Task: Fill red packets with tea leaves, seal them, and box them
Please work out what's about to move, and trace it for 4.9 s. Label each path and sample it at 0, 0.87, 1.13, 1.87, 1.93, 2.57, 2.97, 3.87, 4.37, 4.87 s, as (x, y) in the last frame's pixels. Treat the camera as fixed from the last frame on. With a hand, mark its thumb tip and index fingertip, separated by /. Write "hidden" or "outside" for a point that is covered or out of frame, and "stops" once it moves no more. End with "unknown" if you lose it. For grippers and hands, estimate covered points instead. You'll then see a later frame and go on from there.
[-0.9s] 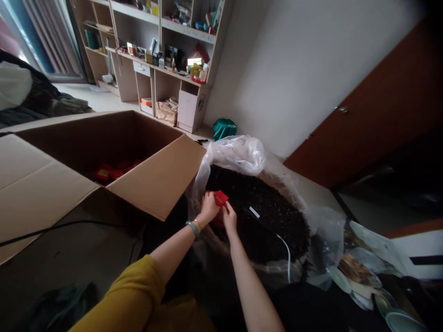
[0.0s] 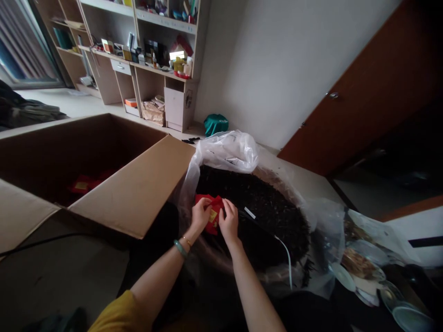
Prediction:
red tea packet: (215, 212) (230, 212) (228, 213) (227, 212) (223, 210) (225, 212) (223, 214) (236, 213) (238, 221) (235, 222)
left hand: (210, 206)/(212, 203) (224, 218)/(228, 203) (226, 217)/(226, 204) (224, 216)/(226, 204) (223, 214)/(224, 203) (222, 215)/(228, 201) (225, 217)/(225, 206) (238, 210)/(239, 211) (244, 212)/(243, 215) (240, 213)/(241, 216)
right hand: (223, 209)/(221, 198) (230, 210)/(228, 211) (229, 209)/(225, 210) (243, 199)/(229, 207) (249, 196)/(234, 204) (226, 247)/(221, 224) (231, 233)/(224, 229) (259, 209)/(258, 203) (250, 211)/(249, 203) (246, 214)/(245, 209)

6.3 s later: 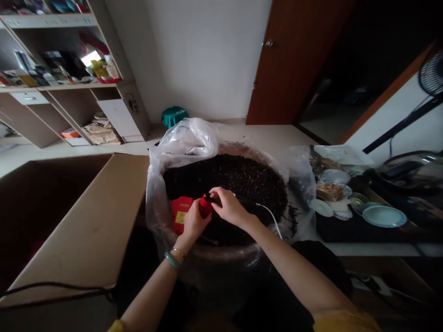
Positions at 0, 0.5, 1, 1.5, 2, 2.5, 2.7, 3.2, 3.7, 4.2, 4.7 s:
left hand: (208, 213)/(203, 201) (206, 215)/(206, 202) (207, 212)/(205, 202) (210, 208)/(207, 198) (206, 207)/(201, 201) (206, 207)/(201, 201) (208, 209)/(203, 201) (208, 208)/(203, 202) (206, 205)/(196, 199) (209, 212)/(211, 198) (202, 210)/(202, 210)
right hand: (213, 205)/(207, 195) (204, 213)/(205, 217) (208, 204)/(207, 210) (209, 201)/(206, 199) (227, 233)/(214, 209) (224, 206)/(218, 202) (218, 198)/(212, 187) (214, 197)/(211, 195) (213, 200)/(208, 196) (212, 207)/(211, 206) (210, 212)/(212, 211)

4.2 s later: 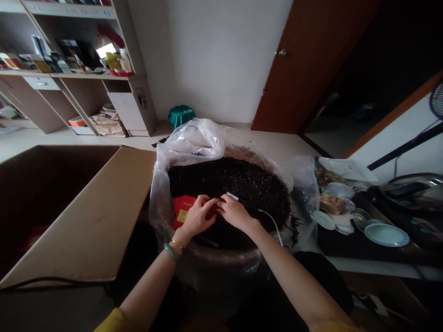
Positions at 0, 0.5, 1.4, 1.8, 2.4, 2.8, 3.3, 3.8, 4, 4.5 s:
red tea packet: (212, 210) (205, 211) (215, 216) (215, 218) (212, 216) (211, 217) (210, 220) stops
black corded heat sealer: (235, 198) (235, 198) hidden hidden (235, 200) (230, 192) (221, 203) stops
left hand: (213, 213)/(216, 199) (206, 210)/(206, 210) (215, 203)/(214, 202) (220, 208)/(217, 205) (221, 211)/(221, 207) stops
right hand: (216, 208)/(215, 207) (213, 212)/(215, 212) (219, 202)/(219, 202) (218, 205)/(217, 205) (240, 208)/(239, 199) (232, 192)/(233, 202) (223, 208)/(223, 199) (222, 207)/(221, 203) stops

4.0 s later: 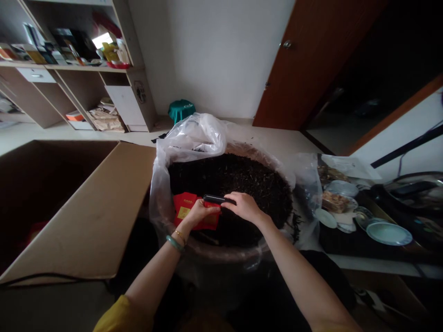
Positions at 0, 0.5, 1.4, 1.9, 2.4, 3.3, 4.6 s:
red tea packet: (210, 218) (211, 218) (212, 218) (212, 216) (216, 215) (193, 175) (193, 175)
red tea packet: (184, 207) (184, 207) (184, 207) (184, 207) (184, 207) (184, 207) (212, 211)
black corded heat sealer: (219, 200) (219, 201) (221, 200) (236, 191) (254, 202) stops
left hand: (221, 210)/(219, 207) (222, 212)/(220, 206) (219, 203)/(217, 193) (217, 203)/(215, 201) (215, 198)/(217, 202) (200, 202)/(201, 193) (208, 201)/(208, 200)
right hand: (222, 204)/(222, 199) (222, 205)/(221, 201) (220, 203)/(217, 200) (233, 194)/(234, 188) (220, 200)/(219, 198) (218, 204)/(215, 202) (217, 202)/(212, 186)

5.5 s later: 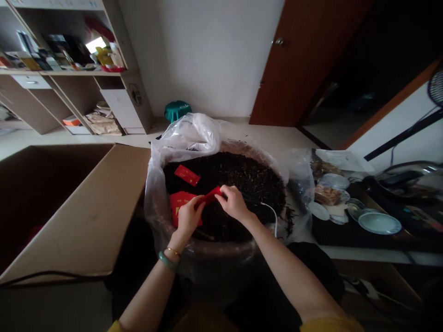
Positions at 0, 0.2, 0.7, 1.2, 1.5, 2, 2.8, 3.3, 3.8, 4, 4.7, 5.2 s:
red tea packet: (210, 196) (212, 197) (212, 198) (210, 202) (212, 197) (210, 203) (199, 196) (194, 192) (196, 195) stops
left hand: (203, 203)/(204, 198) (201, 203)/(204, 201) (202, 203)/(203, 200) (198, 200)/(203, 196) (210, 210)/(213, 191) (211, 209)/(213, 194) (203, 199)/(198, 189) (198, 195)/(191, 187) (201, 197)/(195, 188) (202, 198)/(196, 189) (204, 202)/(200, 190) (205, 201)/(198, 189)
right hand: (215, 195)/(216, 197) (209, 201)/(209, 200) (213, 200)/(211, 198) (213, 200)/(212, 205) (211, 199)/(206, 198) (207, 198)/(202, 205) (214, 192)/(215, 184) (201, 215)/(198, 199) (215, 230)/(204, 213) (220, 221)/(211, 212) (210, 195)/(202, 188) (205, 183)/(198, 180)

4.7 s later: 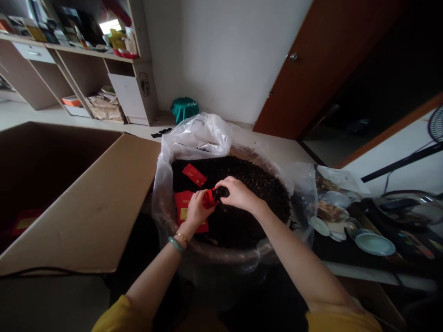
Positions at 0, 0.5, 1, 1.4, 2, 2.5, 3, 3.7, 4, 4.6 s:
red tea packet: (208, 199) (208, 198) (209, 199) (210, 200) (211, 200) (212, 201) (213, 201) (214, 201) (218, 208) (225, 213)
left hand: (211, 204)/(209, 191) (213, 203)/(208, 191) (213, 203)/(208, 191) (214, 204)/(210, 191) (214, 206)/(211, 192) (215, 208)/(214, 195) (216, 207)/(213, 193) (218, 208)/(216, 192) (216, 200)/(220, 208) (226, 225)/(225, 217)
right hand: (222, 198)/(214, 190) (219, 186)/(212, 181) (225, 206)/(221, 197) (222, 224)/(214, 216) (218, 196)/(215, 187) (221, 198)/(217, 197) (222, 196)/(216, 180) (231, 192)/(225, 187) (222, 202)/(222, 202) (226, 200)/(233, 208)

